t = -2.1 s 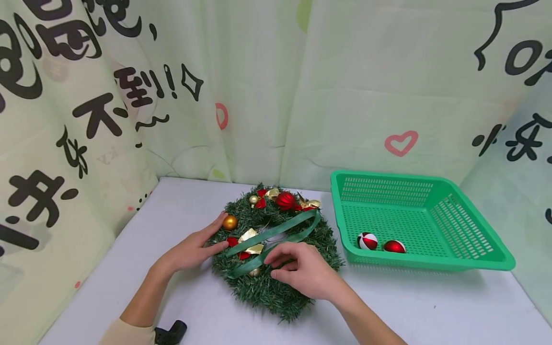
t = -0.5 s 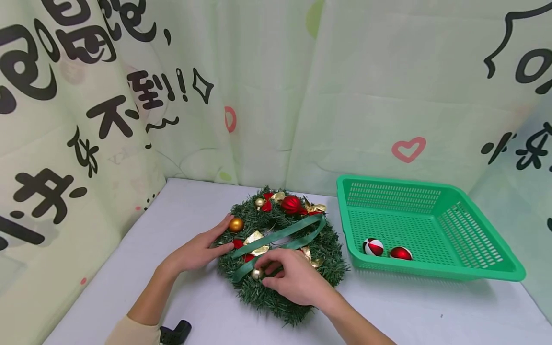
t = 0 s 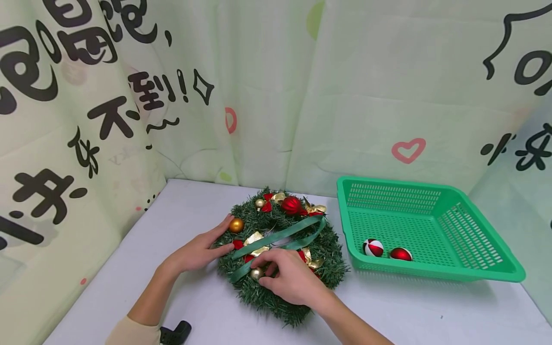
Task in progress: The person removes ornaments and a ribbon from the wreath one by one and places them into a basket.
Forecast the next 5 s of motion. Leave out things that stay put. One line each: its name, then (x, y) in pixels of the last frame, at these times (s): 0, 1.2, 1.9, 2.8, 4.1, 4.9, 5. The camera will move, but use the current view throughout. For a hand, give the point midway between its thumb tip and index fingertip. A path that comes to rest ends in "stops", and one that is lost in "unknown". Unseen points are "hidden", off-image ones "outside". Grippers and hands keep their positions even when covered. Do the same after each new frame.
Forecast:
small pale gold ball ornament: (256, 274) (259, 272) (268, 266) (296, 251) (345, 228) (361, 221) (362, 221)
right hand: (263, 274) (264, 272) (275, 266) (302, 250) (350, 227) (364, 219) (366, 218)

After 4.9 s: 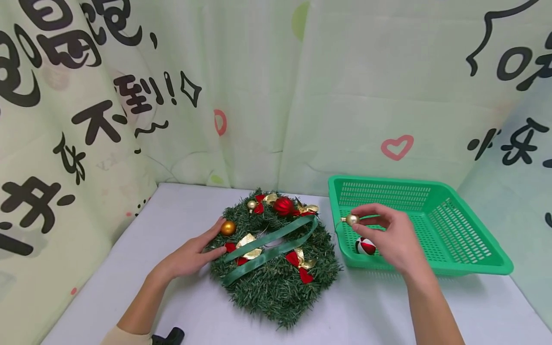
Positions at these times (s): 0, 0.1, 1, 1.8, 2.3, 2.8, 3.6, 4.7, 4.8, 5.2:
small pale gold ball ornament: (352, 219) (354, 219) (362, 219) (374, 218) (371, 220) (368, 222) (351, 245) stops
right hand: (356, 217) (357, 217) (367, 215) (378, 214) (375, 215) (371, 218) (370, 220) (367, 218) (366, 218) (361, 216)

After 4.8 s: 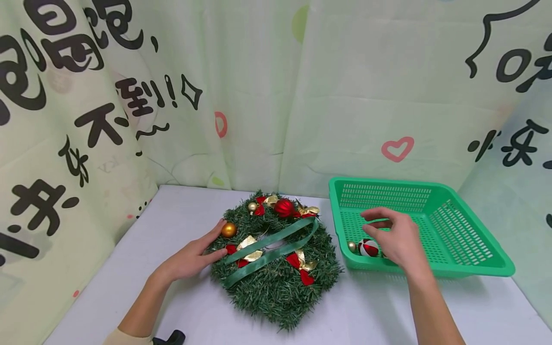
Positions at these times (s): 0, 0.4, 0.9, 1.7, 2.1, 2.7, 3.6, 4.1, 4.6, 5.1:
right hand: (367, 219) (361, 217) (353, 215) (331, 204) (323, 196) (313, 190) (300, 188) (296, 195) (293, 201) (290, 202)

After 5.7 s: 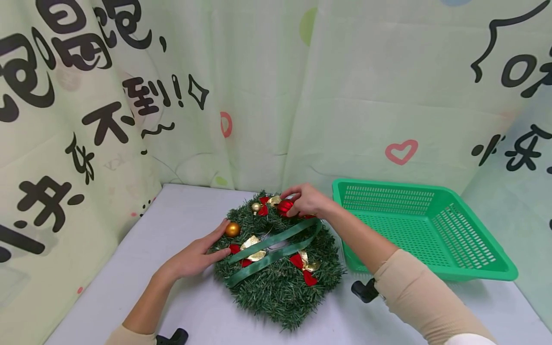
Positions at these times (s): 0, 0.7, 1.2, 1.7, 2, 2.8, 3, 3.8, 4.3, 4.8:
red ribbed ball ornament: (286, 208) (285, 208) (286, 207) (286, 204) (287, 203) (294, 201) (295, 200) (302, 199) (309, 198) (319, 199)
right hand: (290, 206) (290, 208) (291, 205) (292, 202) (293, 201) (301, 197) (302, 196) (310, 195) (317, 194) (326, 194)

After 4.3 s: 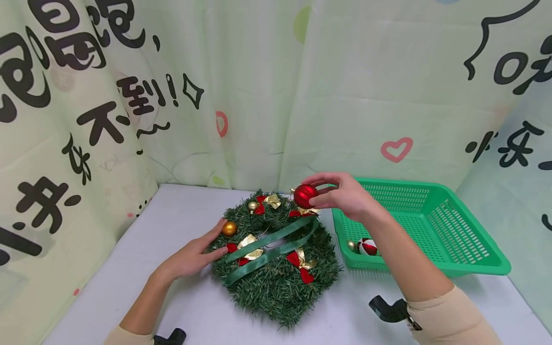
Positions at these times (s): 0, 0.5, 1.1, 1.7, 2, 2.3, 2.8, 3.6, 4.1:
red ribbed ball ornament: (305, 196) (315, 197) (323, 198) (331, 199) (337, 200) (344, 201) (355, 203) (364, 211) (362, 218)
right hand: (313, 192) (322, 192) (331, 193) (339, 194) (345, 192) (352, 193) (363, 195) (372, 202) (368, 210)

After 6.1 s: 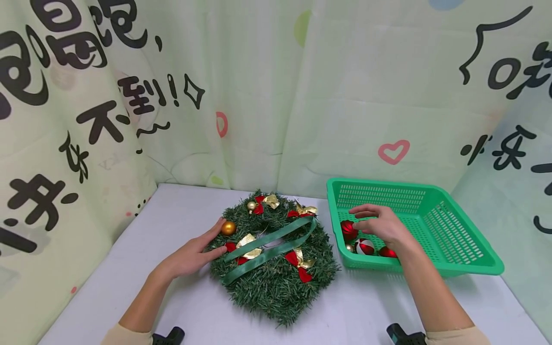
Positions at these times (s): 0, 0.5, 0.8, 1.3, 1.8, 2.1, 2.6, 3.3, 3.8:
right hand: (356, 216) (354, 215) (352, 213) (347, 210) (341, 207) (333, 205) (323, 202) (309, 202) (293, 198)

